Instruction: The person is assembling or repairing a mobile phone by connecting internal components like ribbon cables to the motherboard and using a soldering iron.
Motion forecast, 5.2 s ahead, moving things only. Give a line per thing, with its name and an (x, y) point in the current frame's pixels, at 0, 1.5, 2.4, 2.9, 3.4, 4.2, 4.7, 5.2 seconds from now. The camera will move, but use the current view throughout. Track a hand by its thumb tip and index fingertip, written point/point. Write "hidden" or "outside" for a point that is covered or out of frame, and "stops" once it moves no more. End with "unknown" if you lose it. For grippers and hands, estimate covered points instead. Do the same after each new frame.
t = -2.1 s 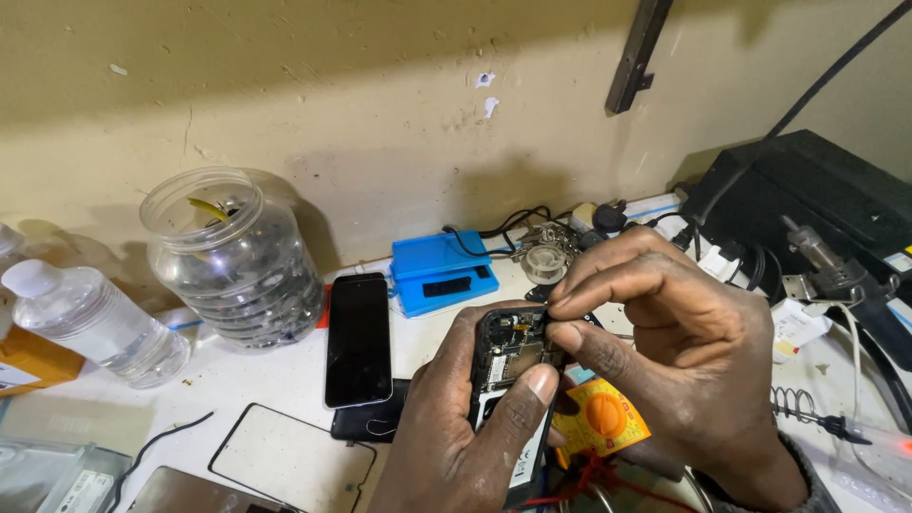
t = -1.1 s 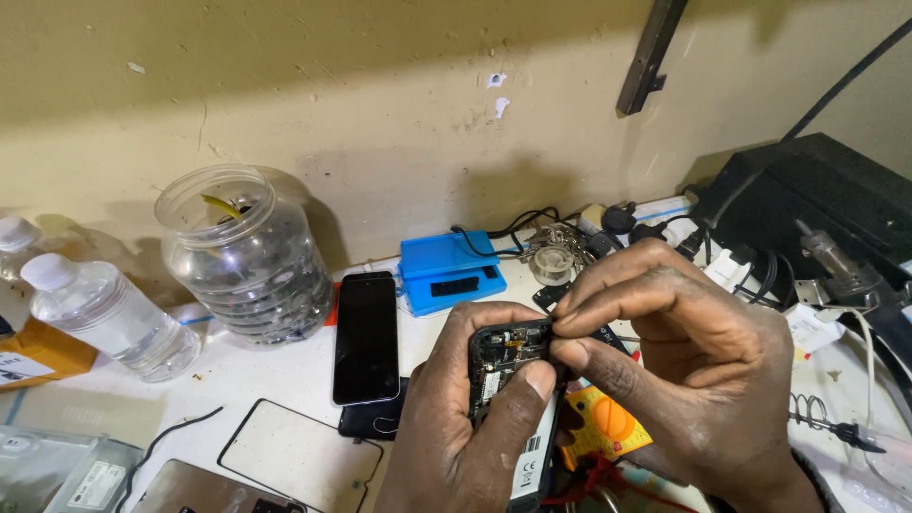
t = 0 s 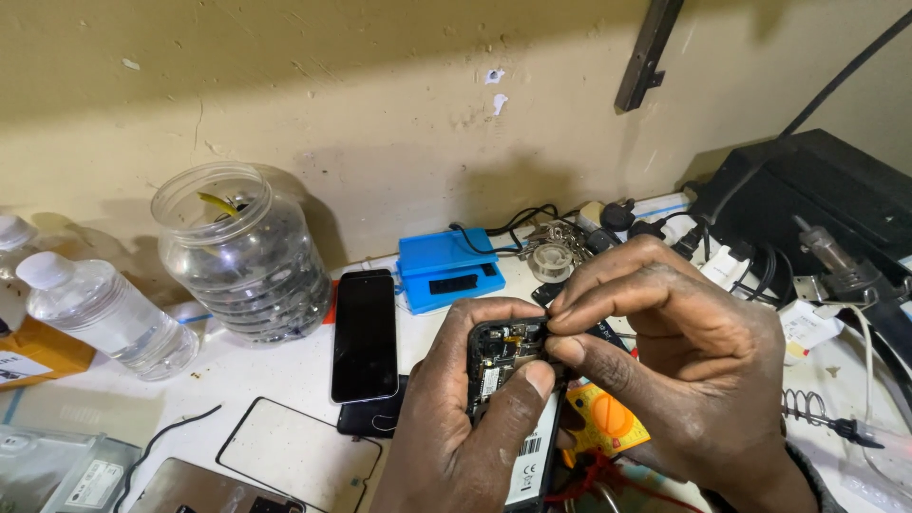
small black camera module: (539, 335) (541, 335) (554, 329) (553, 319) (535, 313) (544, 318) (536, 324) (550, 330)
left hand: (535, 364)/(545, 315) (536, 366)/(545, 314) (541, 364)/(544, 315) (545, 364)/(544, 319) (524, 351)/(521, 306) (534, 355)/(527, 303) (528, 353)/(518, 308) (530, 350)/(521, 300)
right hand: (555, 337)/(559, 325) (553, 337)/(558, 324) (573, 334)/(572, 321) (566, 329)/(572, 316) (552, 318)/(540, 301) (562, 323)/(555, 311) (554, 328)/(548, 321) (576, 325)/(557, 315)

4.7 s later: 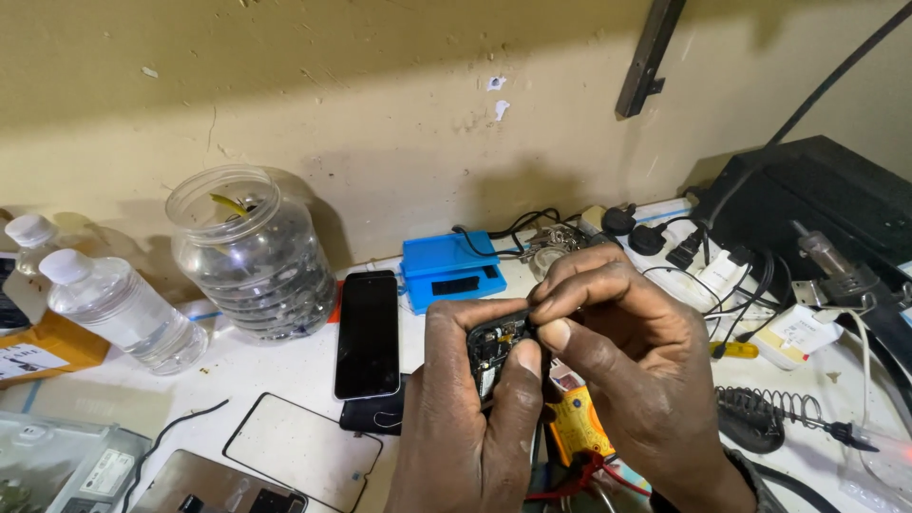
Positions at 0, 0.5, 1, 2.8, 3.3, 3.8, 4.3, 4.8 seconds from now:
opened black phone with exposed motherboard: (503, 403) (510, 413) (515, 421) (441, 400) (466, 412) (479, 416) (445, 384) (452, 381)
small black camera module: (532, 322) (544, 328) (556, 348) hidden hidden hidden hidden hidden
left hand: (524, 350)/(515, 307) (526, 347)/(519, 300) (541, 355)/(533, 317) (472, 337)/(429, 287) (501, 366)/(471, 303) (509, 375)/(490, 303) (468, 360)/(450, 288) (473, 358)/(452, 288)
right hand: (549, 326)/(543, 319) (569, 323)/(552, 314) (575, 352)/(567, 341) unknown

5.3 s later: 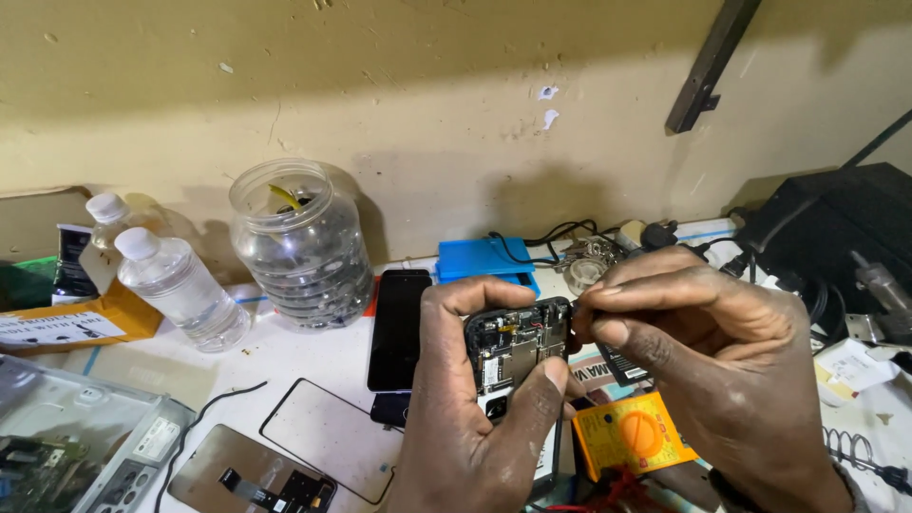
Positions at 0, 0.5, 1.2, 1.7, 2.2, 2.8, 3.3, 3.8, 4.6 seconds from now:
opened black phone with exposed motherboard: (516, 393) (524, 411) (509, 417) (513, 424) (526, 417) (530, 416) (537, 415) (539, 417) (538, 426)
small black camera module: (576, 309) (569, 332) (565, 330) (561, 334) (565, 342) (569, 345) (572, 349) (569, 358) (560, 360)
left hand: (546, 363)/(524, 301) (562, 376)/(525, 303) (547, 333)/(540, 334) (551, 336)/(545, 340) (567, 400)/(544, 295) (569, 400)/(556, 298) (574, 403)/(565, 303) (575, 408)/(570, 304) (560, 390)/(563, 298)
right hand: (600, 331)/(600, 303) (598, 332)/(582, 320) (582, 329)/(599, 313) (578, 341)/(578, 323) (580, 342)/(581, 336) (583, 349)/(586, 337) (587, 355)/(583, 338) (586, 365)/(575, 351) (586, 358)/(563, 346)

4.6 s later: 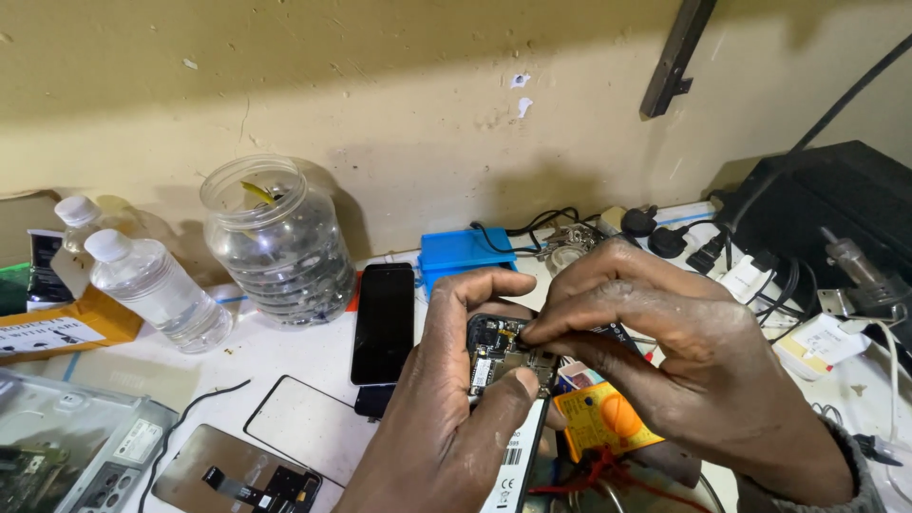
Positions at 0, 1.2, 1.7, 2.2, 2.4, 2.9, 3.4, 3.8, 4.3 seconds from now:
opened black phone with exposed motherboard: (504, 409) (506, 407) (502, 390) (502, 395) (512, 391) (515, 392) (507, 387) (531, 396) (527, 417)
small black camera module: (523, 343) (542, 325) (532, 316) (528, 324) (542, 316) (543, 316) (538, 308) (561, 329) (560, 322)
left hand: (524, 372)/(528, 283) (526, 345)/(534, 301) (526, 346)/(505, 276) (522, 348)/(495, 276) (535, 361)/(491, 291) (537, 359)/(507, 291) (529, 349)/(480, 281) (554, 371)/(526, 303) (523, 353)/(488, 281)
right hand: (548, 340)/(526, 329) (559, 331)/(555, 313) (549, 312)/(552, 311) (544, 317)/(544, 313) (547, 317)/(557, 311) (552, 328)/(556, 306) (545, 310)/(553, 296) (567, 335)/(581, 325) (580, 318)/(557, 307)

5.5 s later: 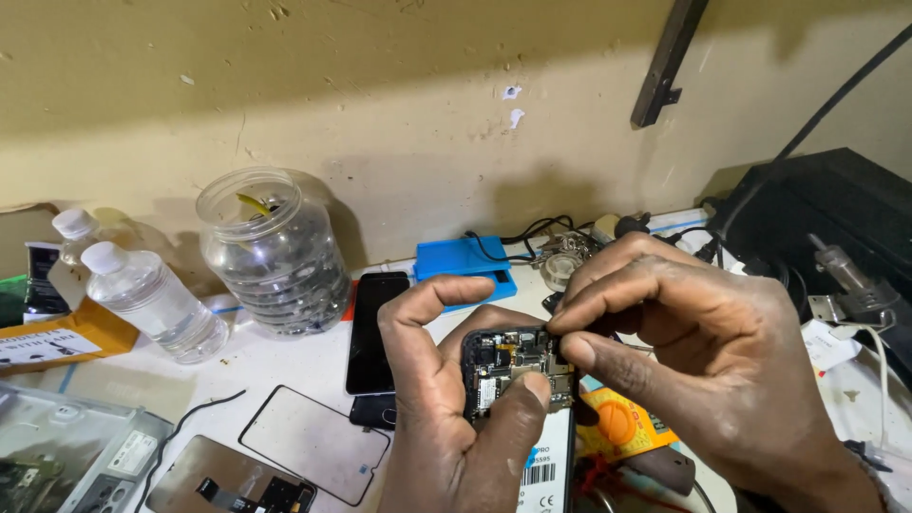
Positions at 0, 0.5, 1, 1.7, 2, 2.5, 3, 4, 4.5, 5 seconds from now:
opened black phone with exposed motherboard: (519, 425) (525, 414) (518, 413) (530, 419) (533, 416) (523, 414) (515, 411) (520, 389) (521, 391) (520, 402)
small black camera module: (554, 341) (558, 340) (555, 351) hidden hidden hidden hidden (540, 325) (529, 327) (533, 330)
left hand: (536, 374)/(486, 292) (548, 388)/(505, 304) (541, 384)/(490, 305) (556, 394)/(487, 330) (558, 399)/(501, 344) (549, 388)/(504, 325) (535, 385)/(509, 329) (509, 334)/(501, 324) (503, 337)/(495, 332) (498, 341)/(499, 337)
right hand: (566, 341)/(555, 323) (572, 334)/(579, 337) (570, 356)/(570, 331) (591, 364)/(590, 357) (598, 361)/(593, 361) (568, 355)/(577, 333) (568, 346)/(569, 333) (552, 341)/(563, 303) (540, 333)/(552, 300) (549, 335)/(554, 302)

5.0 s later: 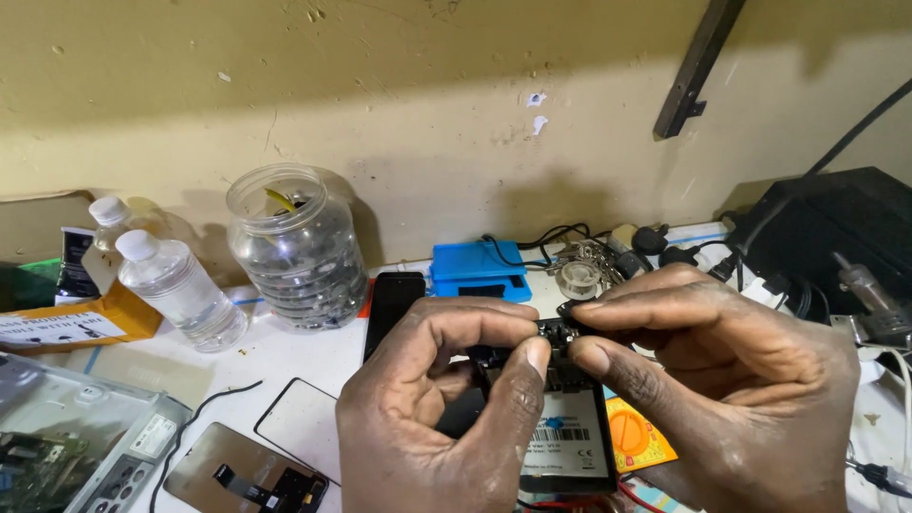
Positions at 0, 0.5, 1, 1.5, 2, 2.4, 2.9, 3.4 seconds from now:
opened black phone with exposed motherboard: (550, 403) (534, 388) (534, 387) (526, 385) (526, 385) (533, 401) (553, 390) (551, 406)
left hand: (531, 342)/(532, 338) (538, 328)/(531, 311) (562, 346)/(560, 332) (549, 337)/(556, 326) (544, 348)/(531, 308) (540, 346)/(510, 293) (556, 341)/(559, 318) (558, 345)/(559, 347)
right hand: (580, 340)/(585, 307) (578, 362)/(572, 311) (601, 352)/(597, 337) (589, 352)/(582, 338) (592, 362)/(584, 336) (576, 337)/(565, 316) (593, 307)/(572, 296) (574, 303)/(592, 327)

